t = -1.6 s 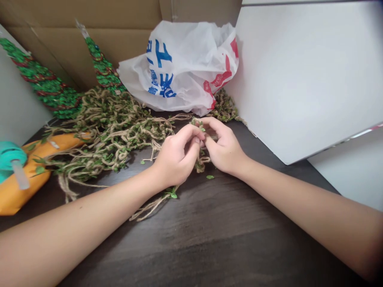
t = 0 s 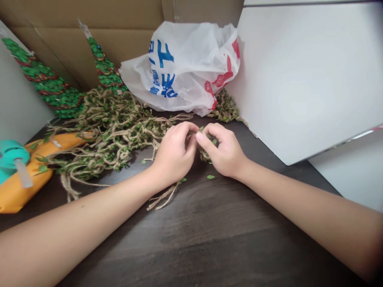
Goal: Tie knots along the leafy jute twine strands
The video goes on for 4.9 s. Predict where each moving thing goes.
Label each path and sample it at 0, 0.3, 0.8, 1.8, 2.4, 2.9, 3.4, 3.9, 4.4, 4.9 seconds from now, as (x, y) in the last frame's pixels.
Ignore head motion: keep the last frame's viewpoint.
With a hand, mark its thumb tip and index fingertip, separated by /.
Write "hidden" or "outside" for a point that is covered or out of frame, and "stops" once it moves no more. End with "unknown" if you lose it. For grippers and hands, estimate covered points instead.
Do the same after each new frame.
leafy jute twine strand bunch: (200, 147) (203, 141) (203, 131) (203, 134) (198, 136) (199, 138) (204, 134) (199, 136) (205, 126) (203, 124)
left hand: (196, 136)/(199, 134) (201, 138)/(199, 147) (202, 135)/(208, 131) (200, 134)/(190, 151) (197, 132)/(194, 145) (196, 132)/(198, 139) (203, 136)/(211, 139) (196, 135)/(200, 140) (195, 133)/(202, 131) (193, 132)/(199, 131)
right hand: (196, 135)/(203, 146) (204, 127)/(204, 139) (199, 133)/(198, 142) (206, 134)/(210, 147) (199, 134)/(197, 137) (204, 130)/(199, 130) (205, 124)/(208, 141) (201, 131)/(202, 141) (212, 122)/(216, 136) (211, 124)/(208, 114)

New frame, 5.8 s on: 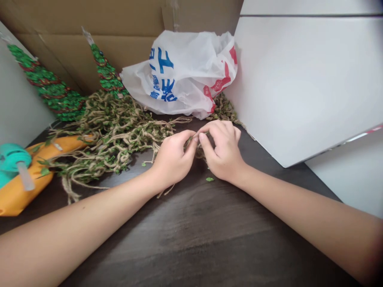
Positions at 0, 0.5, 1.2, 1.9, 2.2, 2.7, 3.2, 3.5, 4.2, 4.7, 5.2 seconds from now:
leafy jute twine strand bunch: (199, 143) (198, 141) (201, 135) (196, 151) (197, 152) (199, 145) (199, 132) (200, 129) (199, 145) (203, 139) (205, 131)
left hand: (199, 138)/(202, 142) (194, 132)/(192, 146) (200, 137)/(209, 136) (191, 131)/(197, 128) (195, 133)/(200, 131) (199, 136)/(199, 148) (200, 135)/(201, 139) (201, 135)/(199, 141) (200, 136)/(196, 127) (199, 140)/(200, 134) (196, 139)/(199, 136)
right hand: (201, 136)/(197, 138) (201, 138)/(202, 146) (200, 133)/(197, 143) (196, 138)/(189, 131) (197, 137)/(193, 141) (200, 134)/(201, 146) (203, 131)/(200, 136) (207, 128)/(204, 132) (202, 136)/(191, 132) (210, 135)/(202, 139) (217, 128)/(211, 131)

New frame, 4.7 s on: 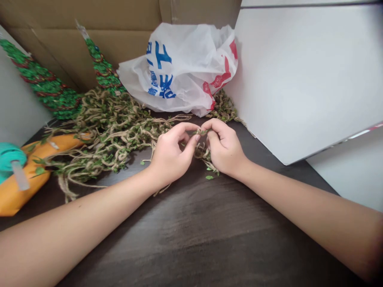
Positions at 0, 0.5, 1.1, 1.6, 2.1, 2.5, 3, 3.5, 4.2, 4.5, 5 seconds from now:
leafy jute twine strand bunch: (202, 137) (205, 128) (198, 145) (198, 141) (199, 145) (198, 149) (196, 154) (197, 147) (205, 146) (200, 142) (210, 140)
left hand: (198, 137)/(200, 131) (195, 137)/(198, 133) (195, 134)/(198, 133) (196, 133)/(197, 137) (201, 133)/(205, 138) (197, 132)/(202, 130) (191, 128)/(192, 138) (195, 130)/(186, 148) (195, 132)/(189, 148) (191, 134)/(193, 126) (194, 135)/(199, 136)
right hand: (210, 133)/(202, 137) (217, 126)/(210, 128) (201, 131)/(199, 132) (202, 130)/(202, 139) (197, 133)/(192, 139) (196, 133)/(197, 144) (193, 138)/(203, 151) (196, 138)/(188, 140) (210, 132)/(207, 139) (203, 137)/(198, 142) (217, 124)/(211, 127)

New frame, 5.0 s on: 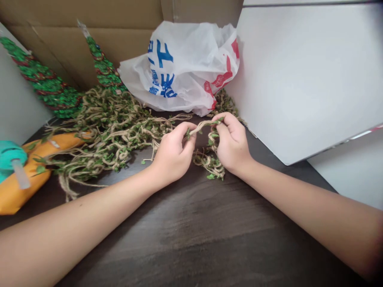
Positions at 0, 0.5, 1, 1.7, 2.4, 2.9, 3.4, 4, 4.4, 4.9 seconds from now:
leafy jute twine strand bunch: (211, 140) (204, 148) (203, 147) (196, 144) (204, 143) (208, 138) (204, 149) (201, 148) (202, 150) (217, 174)
left hand: (195, 135)/(200, 135) (199, 132)/(193, 146) (204, 136)/(195, 153) (197, 132)/(202, 132) (200, 140)/(199, 150) (199, 136)/(204, 136) (194, 133)/(192, 111) (195, 136)/(202, 132) (188, 130)/(195, 126) (210, 161)/(238, 146)
right hand: (218, 124)/(213, 126) (211, 134)/(203, 116) (203, 129)/(201, 136) (196, 142)/(197, 146) (205, 123)/(207, 136) (216, 112)/(217, 130) (200, 127)/(204, 138) (200, 128)/(207, 145) (200, 135)/(204, 144) (199, 141)/(197, 144)

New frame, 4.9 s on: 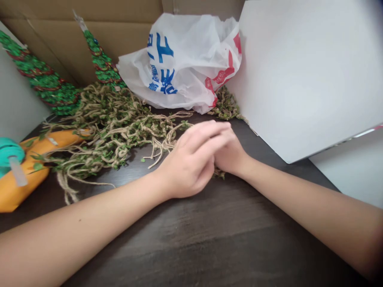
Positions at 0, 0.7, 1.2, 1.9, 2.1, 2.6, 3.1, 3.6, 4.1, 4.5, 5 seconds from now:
leafy jute twine strand bunch: (218, 172) (203, 147) (201, 147) (198, 154) (203, 151) (201, 146) (210, 150) (213, 145) (203, 152) (200, 150) (204, 147)
left hand: (211, 159)/(240, 143) (197, 132)/(196, 143) (200, 130)/(208, 124) (195, 131)/(202, 134) (197, 131)/(199, 138) (199, 128)/(195, 139) (201, 128)/(199, 138) (190, 130)/(194, 129) (196, 137)/(206, 118) (189, 129)/(196, 121) (195, 132)/(199, 139)
right hand: (200, 138)/(197, 141) (201, 131)/(203, 139) (200, 127)/(200, 139) (195, 139)/(203, 151) (201, 126)/(204, 139) (203, 125)/(208, 141) (209, 118)/(213, 136) (217, 111)/(217, 129) (198, 129)/(199, 139) (195, 133)/(197, 137) (203, 127)/(201, 127)

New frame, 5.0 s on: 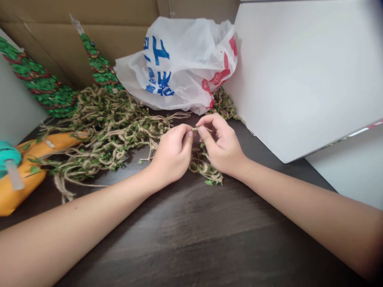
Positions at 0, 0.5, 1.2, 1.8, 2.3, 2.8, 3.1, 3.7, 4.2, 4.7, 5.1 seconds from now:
leafy jute twine strand bunch: (200, 148) (198, 148) (196, 153) (199, 156) (202, 153) (207, 148) (208, 150) (199, 154) (202, 150) (199, 159) (199, 156)
left hand: (192, 133)/(196, 140) (194, 132)/(195, 143) (191, 129)/(198, 128) (195, 127)/(194, 137) (199, 128)/(196, 140) (195, 132)/(188, 146) (187, 132)/(191, 123) (193, 135)/(202, 128) (194, 134)/(198, 137) (203, 136)/(204, 147) (200, 130)/(205, 126)
right hand: (200, 128)/(197, 128) (196, 129)/(195, 131) (193, 134)/(195, 141) (195, 130)/(201, 144) (198, 127)/(202, 142) (210, 120)/(210, 135) (206, 117)/(209, 133) (194, 131)/(194, 139) (198, 126)/(201, 137) (200, 125)/(204, 143) (197, 127)/(200, 141)

